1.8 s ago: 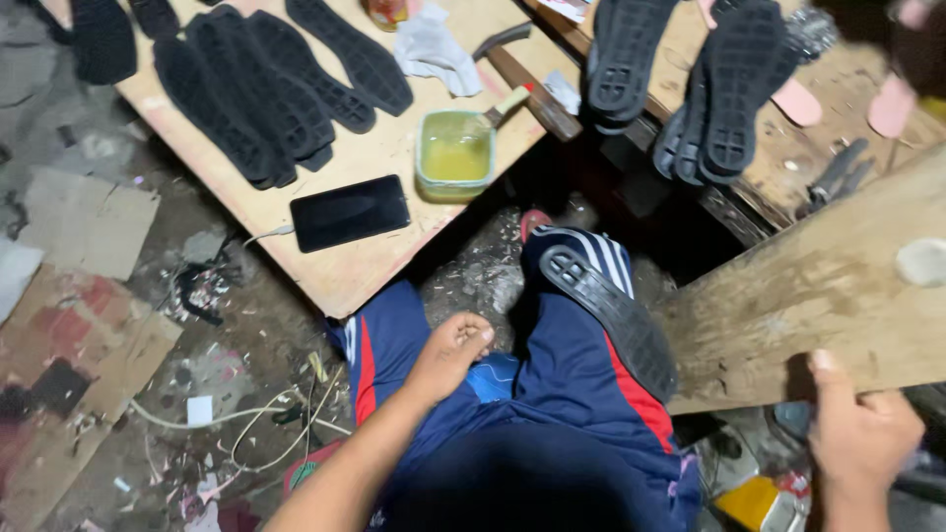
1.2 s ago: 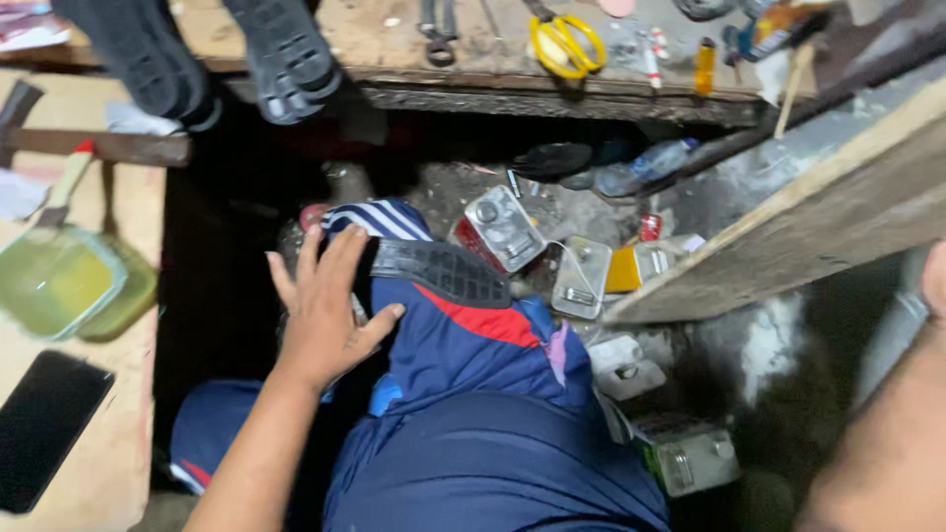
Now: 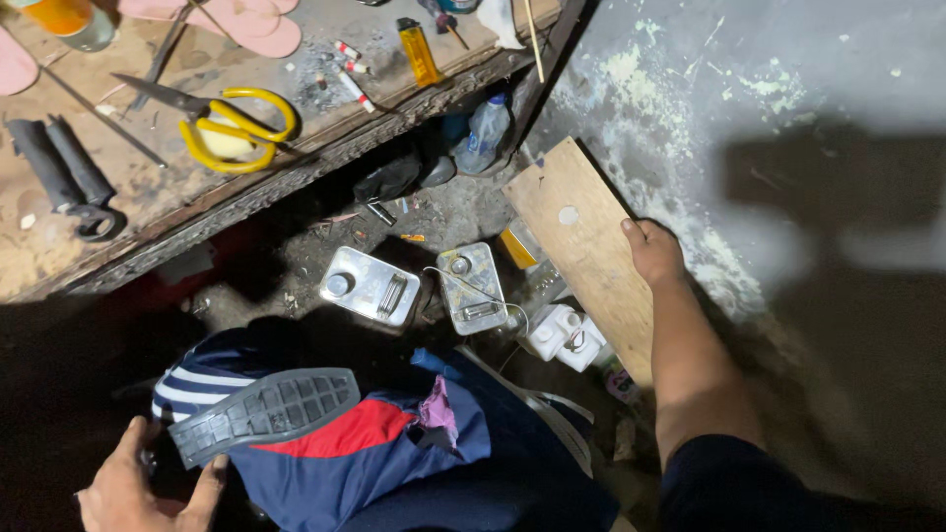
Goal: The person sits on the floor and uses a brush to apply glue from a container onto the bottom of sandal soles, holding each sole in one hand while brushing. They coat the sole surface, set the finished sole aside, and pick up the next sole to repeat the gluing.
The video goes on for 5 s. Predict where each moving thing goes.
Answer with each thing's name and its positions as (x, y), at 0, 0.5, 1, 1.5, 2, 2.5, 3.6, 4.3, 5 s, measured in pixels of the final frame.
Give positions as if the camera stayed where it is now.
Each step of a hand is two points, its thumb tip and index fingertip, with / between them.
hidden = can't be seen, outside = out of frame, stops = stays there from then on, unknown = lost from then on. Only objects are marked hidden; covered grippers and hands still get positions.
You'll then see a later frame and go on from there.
wooden board: (599, 259) (612, 243) (631, 262) (583, 267) (473, 286) hidden hidden hidden hidden
black rubber sandal sole: (266, 412) (276, 409) (272, 412) (258, 439) outside outside outside outside outside
left hand: (216, 465)/(138, 423) (230, 446)/(166, 409) (229, 454)/(160, 418) (194, 510)/(119, 458) outside outside outside outside outside
right hand: (625, 221)/(630, 232) (630, 210)/(633, 222) (635, 220)/(646, 219) (596, 216)/(611, 203) (253, 369)/(256, 370) outside outside outside outside

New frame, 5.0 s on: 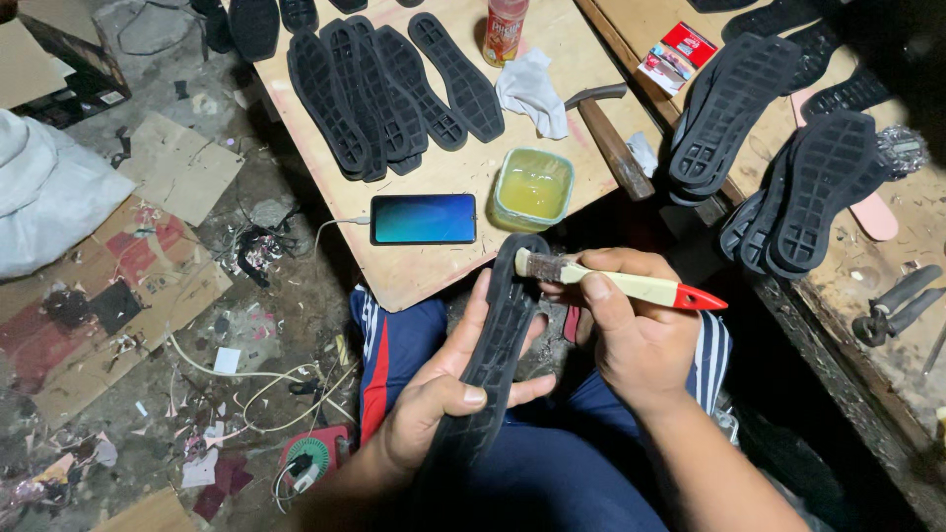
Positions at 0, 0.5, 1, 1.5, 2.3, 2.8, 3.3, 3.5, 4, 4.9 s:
black rubber sandal sole: (482, 362) (483, 356) (479, 357) (466, 352) (465, 362) (469, 362) (417, 280) (413, 283) (436, 297) (460, 306)
red-tipped glue brush: (618, 282) (581, 344) (604, 293) (638, 289) (626, 295) (598, 273) (553, 176) (553, 171) (604, 222) (615, 267)
left hand: (478, 402)/(496, 274) (465, 402)/(488, 281) (464, 385)/(504, 275) (444, 355)/(496, 260) (447, 359)/(507, 271) (453, 364)/(508, 281) (381, 276)/(438, 214) (376, 297)/(433, 214) (388, 324)/(460, 222) (408, 342)/(482, 241)
right hand: (600, 285)/(596, 263) (548, 342)/(553, 320) (575, 287)/(578, 268) (608, 284)/(610, 267) (597, 299)/(600, 281) (571, 277)/(573, 266) (538, 188)/(545, 173) (538, 179)/(545, 164) (606, 211)/(596, 210) (596, 281)/(603, 256)

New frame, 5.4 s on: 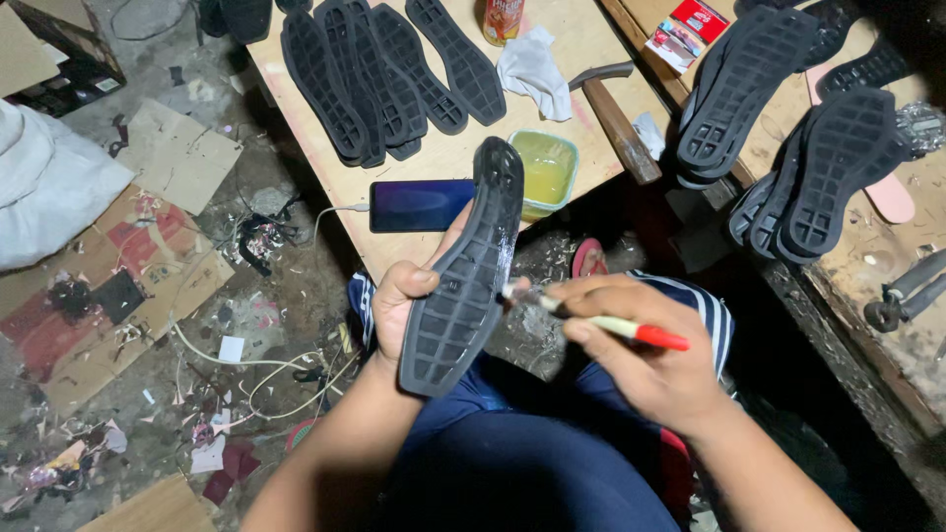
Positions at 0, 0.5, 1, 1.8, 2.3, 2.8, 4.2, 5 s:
black rubber sandal sole: (469, 270) (484, 257) (487, 243) (511, 205) (506, 197) (497, 195) (443, 235) (492, 228)
red-tipped glue brush: (594, 318) (619, 342) (603, 355) (591, 366) (599, 376) (582, 413) (614, 207) (561, 346)
left hand: (424, 276)/(491, 193) (429, 269)/(500, 181) (442, 246)/(502, 171) (454, 241)/(505, 143) (455, 226)/(499, 120) (447, 224)/(481, 116) (358, 224)/(435, 161) (405, 210)/(475, 154)
right hand: (574, 334)/(576, 314) (598, 355)/(604, 336) (585, 370)/(583, 343) (566, 364)/(568, 341) (579, 384)/(578, 357) (559, 424)/(554, 397) (614, 188)/(608, 192) (536, 351)/(545, 327)

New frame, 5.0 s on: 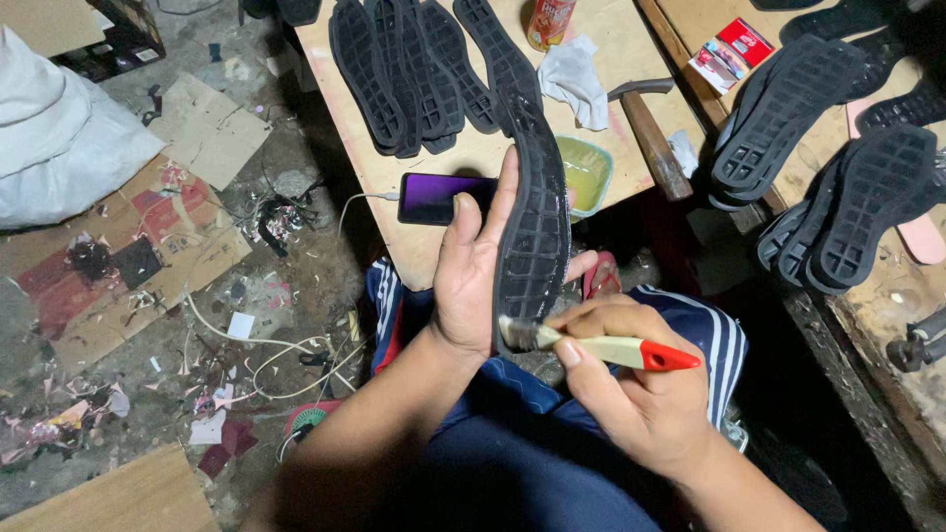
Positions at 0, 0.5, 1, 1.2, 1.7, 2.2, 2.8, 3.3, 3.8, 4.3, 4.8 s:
black rubber sandal sole: (535, 225) (545, 226) (551, 225) (552, 225) (501, 208) (537, 236) (531, 248) (540, 278) (527, 280) (516, 313) (420, 298)
red-tipped glue brush: (599, 347) (593, 337) (629, 379) (606, 383) (708, 345) (624, 286) (574, 380) (644, 287) (589, 365) (651, 269) (609, 174)
left hand: (454, 197)/(524, 150) (447, 184)/(544, 149) (447, 174)/(555, 141) (450, 172)/(558, 141) (382, 186)/(507, 134) (452, 236)/(542, 179) (430, 227)/(535, 185) (441, 242)/(560, 232) (423, 257)/(552, 245) (422, 273)/(556, 269) (277, 258)/(424, 207)
right hand: (572, 349)/(584, 326) (558, 347)/(566, 321) (596, 390)/(599, 375) (582, 396)/(583, 381) (684, 357)/(690, 327) (585, 284)/(602, 263) (528, 365)/(549, 344) (603, 286)/(619, 268) (557, 352)/(563, 329) (612, 273)/(616, 253) (595, 183)/(603, 167)

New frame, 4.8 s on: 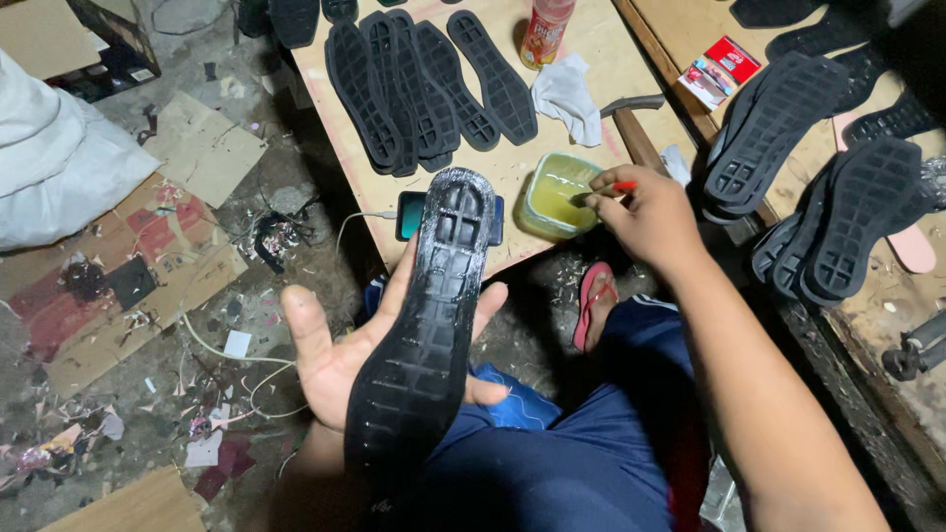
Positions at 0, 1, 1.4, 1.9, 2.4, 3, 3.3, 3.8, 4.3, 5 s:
black rubber sandal sole: (427, 325) (481, 330) (485, 343) (486, 301) (519, 269) (462, 269) (454, 264) (445, 262) (438, 306) (470, 323)
red-tipped glue brush: (608, 192) (604, 273) (629, 257) (546, 374) (582, 363) (608, 192) (602, 231) (620, 272) (590, 195) (679, 245)
left hand: (284, 289)/(430, 235) (399, 272)/(506, 236) (401, 291)/(511, 264) (409, 242)/(505, 218) (427, 225)/(526, 195) (360, 251)/(459, 195) (353, 251)/(456, 195) (341, 247)/(442, 186) (322, 311)/(444, 237) (352, 347)/(482, 272)
right hand: (594, 202)/(601, 185) (569, 298)/(574, 269) (593, 269)/(596, 250) (519, 384)/(513, 368) (542, 364)/(546, 344) (597, 195)/(601, 179) (576, 240)/(585, 228) (611, 282)/(608, 261) (571, 194)/(581, 178) (664, 252)/(666, 231)

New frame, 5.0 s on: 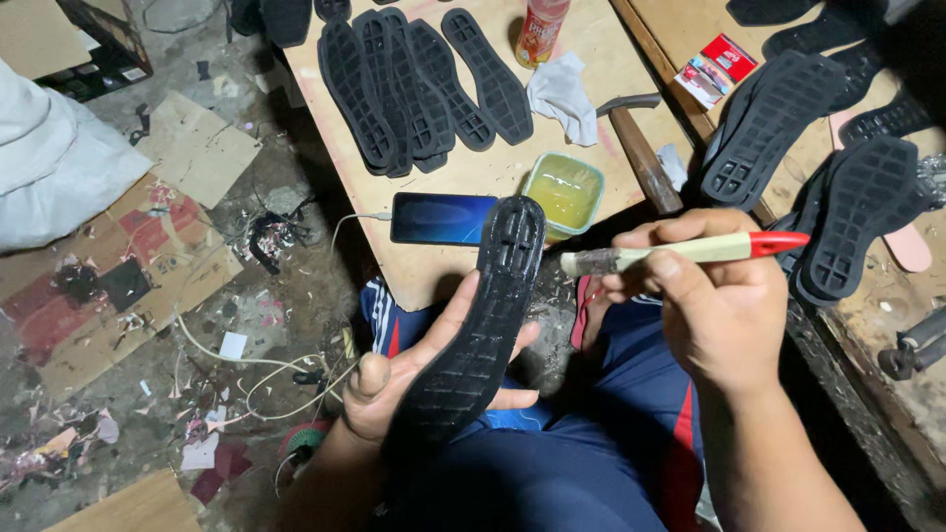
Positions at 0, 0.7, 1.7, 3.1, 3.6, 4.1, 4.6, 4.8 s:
black rubber sandal sole: (476, 332) (489, 345) (511, 360) (526, 285) (546, 290) (526, 280) (514, 260) (517, 262)
red-tipped glue brush: (684, 253) (646, 309) (689, 291) (568, 384) (589, 395) (572, 469) (629, 458) (625, 444)
left hand: (360, 361)/(487, 280) (389, 383)/(501, 295) (412, 401)/(526, 321) (440, 251)/(531, 221) (457, 249)/(547, 226) (424, 224)/(521, 189) (401, 227)/(498, 168) (403, 230)/(504, 167)
right hand: (669, 260)/(671, 239) (610, 320)/(619, 296) (647, 298)/(662, 283) (531, 381)/(540, 359) (555, 391)/(561, 367) (552, 475)/(545, 461) (596, 460)/(594, 449) (592, 452)/(593, 437)

